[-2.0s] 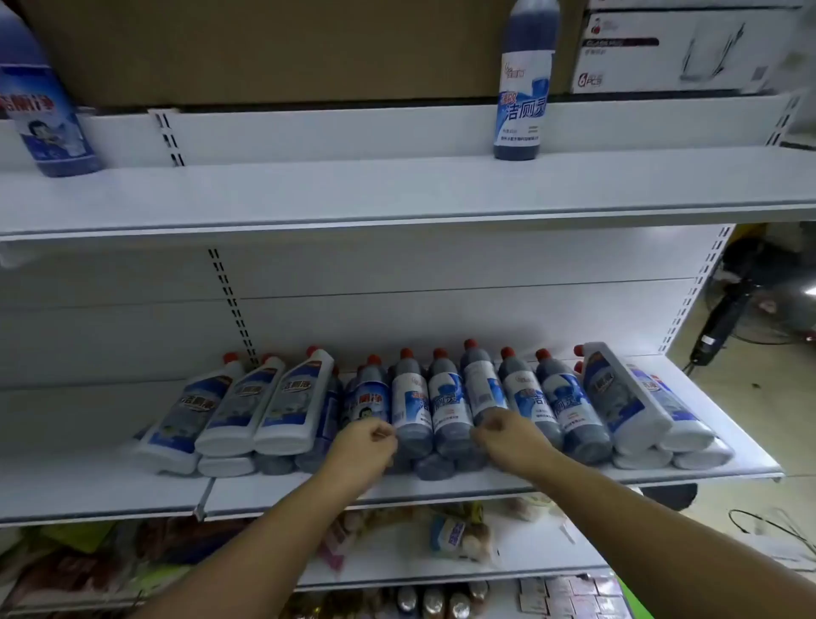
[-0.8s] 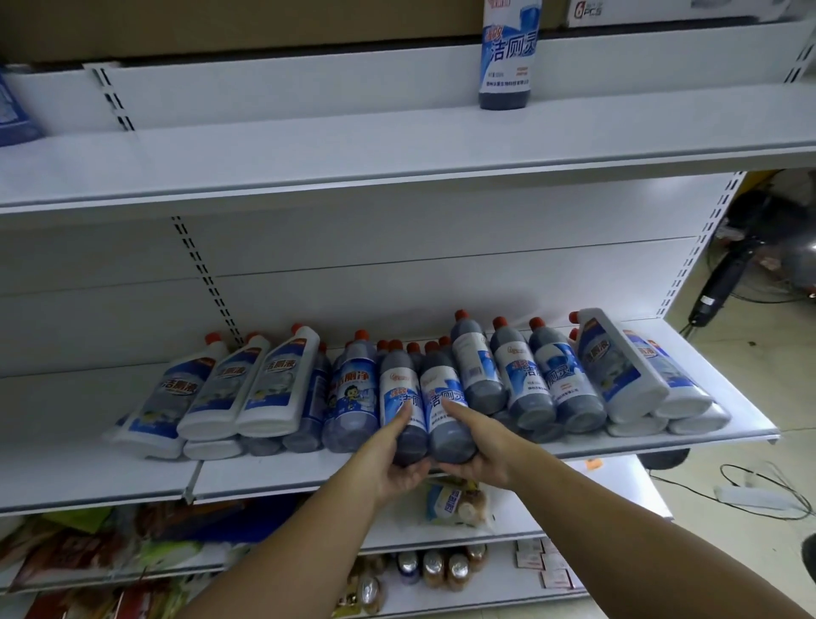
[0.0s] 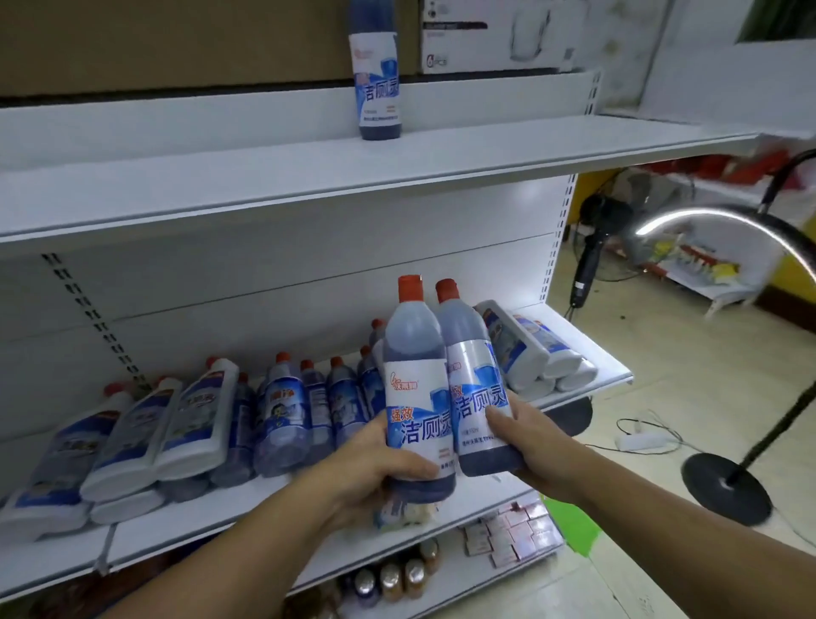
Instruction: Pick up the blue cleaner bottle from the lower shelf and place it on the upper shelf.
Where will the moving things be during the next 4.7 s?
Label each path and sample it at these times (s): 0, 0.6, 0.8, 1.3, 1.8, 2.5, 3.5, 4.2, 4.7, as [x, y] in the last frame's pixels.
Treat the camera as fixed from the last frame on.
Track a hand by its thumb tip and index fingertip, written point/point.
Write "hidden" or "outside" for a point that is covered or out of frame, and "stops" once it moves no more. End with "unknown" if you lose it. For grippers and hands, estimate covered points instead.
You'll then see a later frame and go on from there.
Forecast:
blue cleaner bottle: [418, 389] [500, 235] [428, 46] outside [322, 72] [324, 69] [321, 54] stops
blue cleaner bottle: [474, 379] [661, 156] [666, 1] outside [429, 58] [422, 58] [421, 49] stops
blue cleaner bottle: [435, 362] [435, 362] [435, 362] [435, 362] [435, 362] [435, 362] [435, 362] [460, 381] [507, 379]
blue cleaner bottle: [470, 356] [470, 356] [470, 356] [470, 356] [470, 356] [470, 356] [470, 356] [491, 345] [578, 344]
left hand: [436, 482]/[439, 431] [542, 360]/[528, 314] [533, 176]/[501, 155] [370, 55]/[359, 33] [360, 121]/[332, 81] [350, 132]/[323, 100] [447, 397]/[445, 404] [473, 387]/[470, 394] [558, 479]/[510, 414]
right hand: [477, 413]/[454, 394] [764, 207]/[602, 198] [774, 30]/[606, 64] outside [415, 76]/[424, 64] [417, 112]/[424, 79] [480, 372]/[482, 358] [501, 360]/[496, 359] [636, 407]/[549, 361]

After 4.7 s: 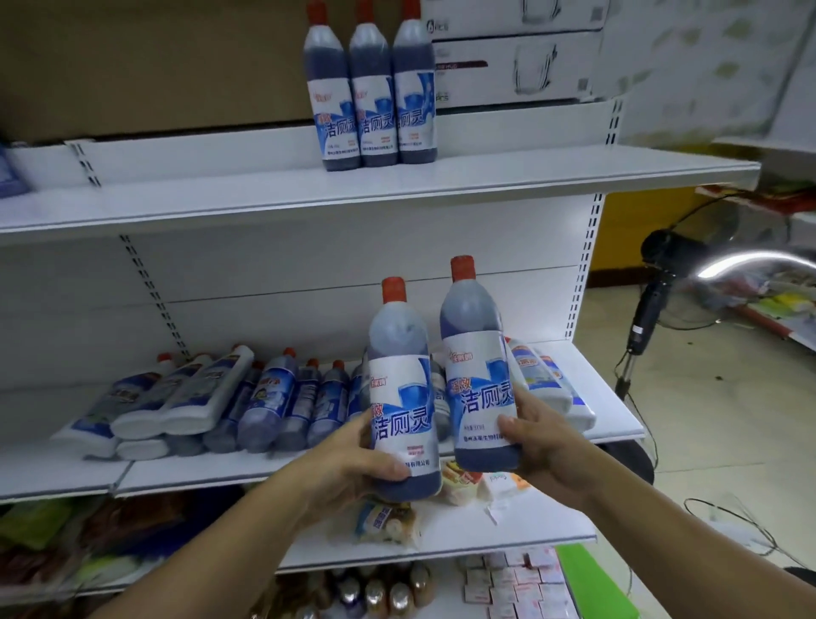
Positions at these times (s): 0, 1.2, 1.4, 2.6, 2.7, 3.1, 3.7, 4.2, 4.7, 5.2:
blue cleaner bottle: [403, 389] [330, 119] [340, 147] [357, 141] [357, 139] [340, 139] [336, 110] stops
blue cleaner bottle: [477, 366] [390, 59] [383, 100] [392, 109] [392, 109] [380, 108] [379, 115] stops
left hand: [408, 489]/[416, 427] [314, 144]/[324, 110] [324, 160]/[327, 133] [344, 166]/[331, 131] [344, 167]/[331, 132] [334, 155]/[321, 137] [350, 285]/[356, 288] [400, 362]/[368, 373] [396, 369]/[371, 377] [387, 363]/[379, 370]
right hand: [491, 433]/[468, 384] [363, 98]/[370, 68] [369, 132]/[367, 99] [374, 155]/[383, 129] [376, 154]/[385, 130] [375, 147]/[384, 134] [419, 234]/[421, 250] [417, 407]/[443, 386] [432, 406]/[443, 419] [413, 380]/[418, 404]

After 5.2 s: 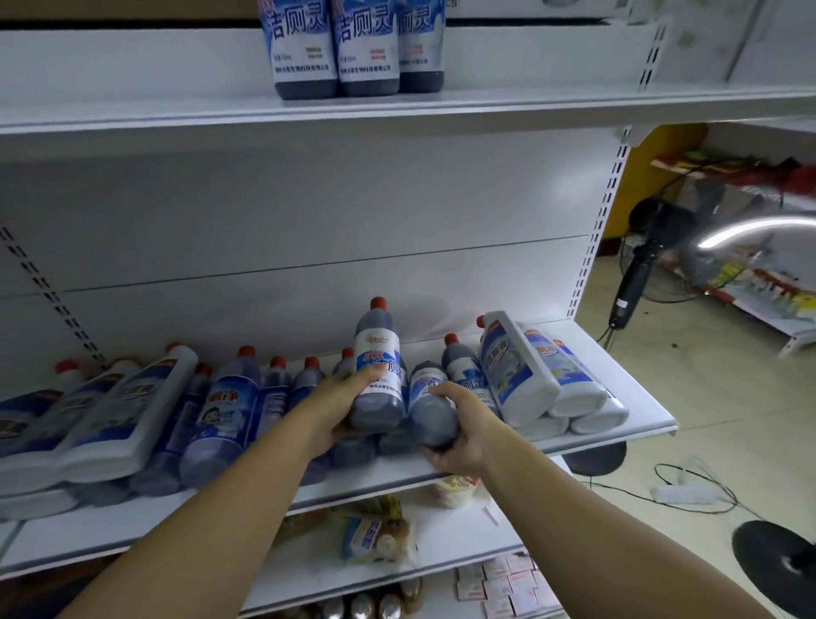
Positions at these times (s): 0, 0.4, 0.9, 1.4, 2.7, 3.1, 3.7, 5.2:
blue cleaner bottle: [377, 366] [380, 393] [437, 402] outside outside outside outside [300, 56]
blue cleaner bottle: [431, 402] [490, 391] [665, 428] hidden outside outside outside [435, 46]
left hand: [387, 366]/[375, 374] [386, 433]/[389, 412] [480, 498]/[444, 425] unknown
right hand: [422, 385]/[426, 413] [482, 390]/[465, 402] [623, 504]/[547, 426] outside/[541, 173] [441, 35]/outside [434, 51]/outside [436, 69]/[438, 26] [433, 397]/[449, 393]

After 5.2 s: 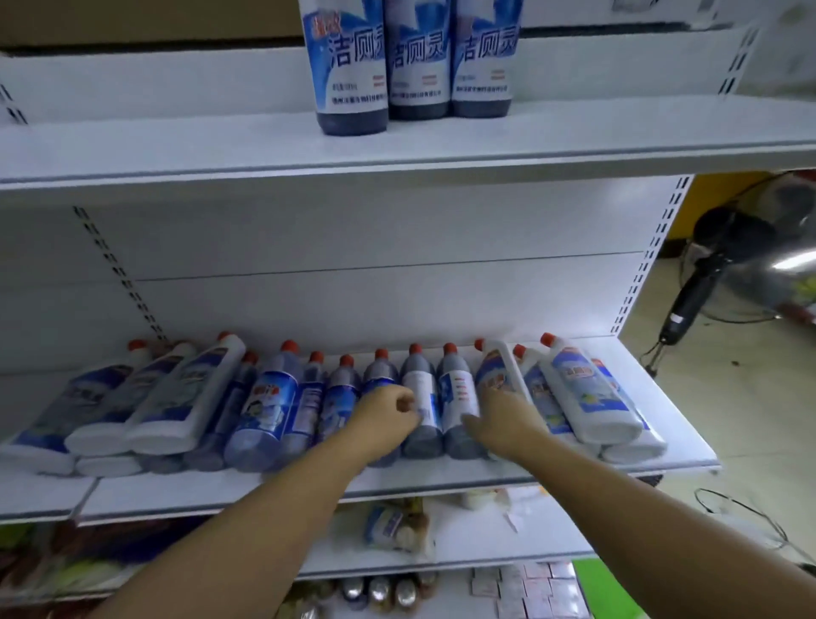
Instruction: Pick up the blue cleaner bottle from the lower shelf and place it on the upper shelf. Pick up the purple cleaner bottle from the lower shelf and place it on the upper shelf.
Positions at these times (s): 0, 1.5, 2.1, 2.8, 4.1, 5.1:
blue cleaner bottle: [420, 402] [435, 382] [477, 415] [433, 209] outside outside
blue cleaner bottle: [458, 400] [500, 377] [552, 405] outside outside outside
left hand: [424, 410]/[423, 405] [456, 410]/[425, 375] [488, 506]/[484, 448] outside/[455, 307] [452, 81]/[402, 22] [456, 95]/[438, 107]
right hand: [460, 412]/[477, 408] [512, 406]/[495, 398] [593, 526]/[534, 418] unknown

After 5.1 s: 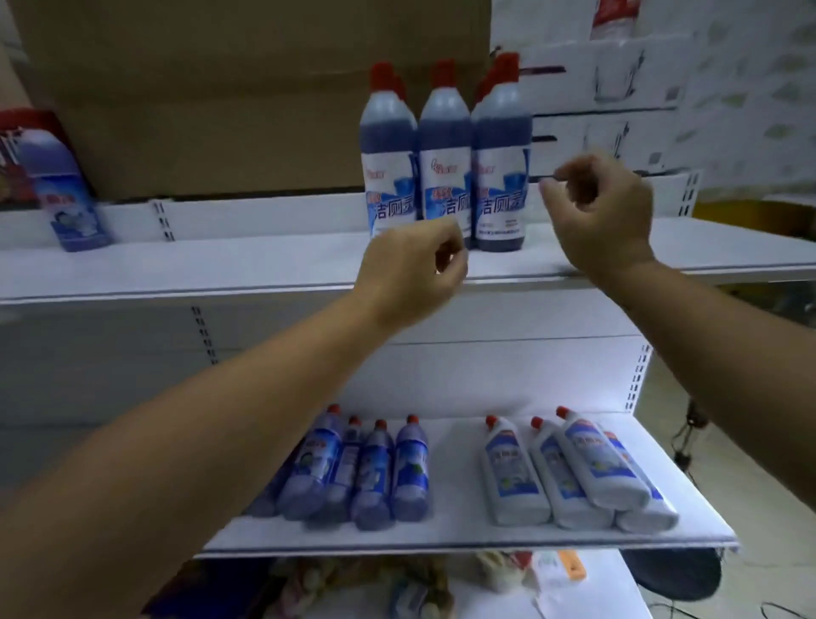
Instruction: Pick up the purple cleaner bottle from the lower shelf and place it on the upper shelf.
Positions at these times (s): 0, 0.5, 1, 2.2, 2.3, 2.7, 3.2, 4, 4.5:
purple cleaner bottle: [374, 475] [374, 475] [384, 458] [394, 482] [367, 492] outside outside outside [25, 195]
purple cleaner bottle: [411, 468] [411, 468] [421, 471] [452, 480] [433, 488] [187, 444] outside [41, 149] [95, 179]
left hand: [466, 247]/[456, 252] [369, 496]/[369, 487] [387, 481]/[389, 469] [425, 531]/[400, 487] [402, 546]/[370, 493] outside/[25, 482] outside outside [29, 226]/[14, 190]
right hand: [541, 178]/[556, 175] [429, 469]/[436, 469] [409, 481]/[423, 490] [454, 488]/[451, 484] [439, 511]/[431, 485] [154, 524]/[180, 471] outside [1, 168]/[44, 158] [70, 201]/[99, 184]

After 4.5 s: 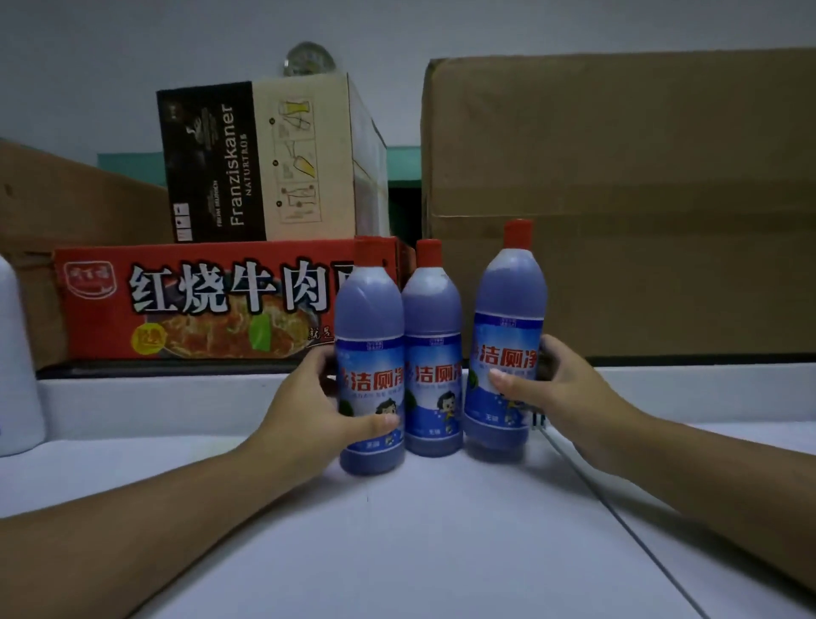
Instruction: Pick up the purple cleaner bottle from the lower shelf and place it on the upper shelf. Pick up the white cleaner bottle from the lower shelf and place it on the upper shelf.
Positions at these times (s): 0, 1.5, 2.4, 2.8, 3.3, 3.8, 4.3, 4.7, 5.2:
purple cleaner bottle: [505, 340] [479, 340] [479, 340] [479, 340] [479, 340] [479, 340] [479, 340] [479, 340] hidden
white angled-neck cleaner bottle: outside outside outside outside outside hidden outside outside [67, 287]
left hand: [399, 417]/[361, 351] [377, 419]/[330, 408] outside outside outside unknown
right hand: [486, 377]/[494, 345] [518, 422]/[528, 353] outside outside outside unknown

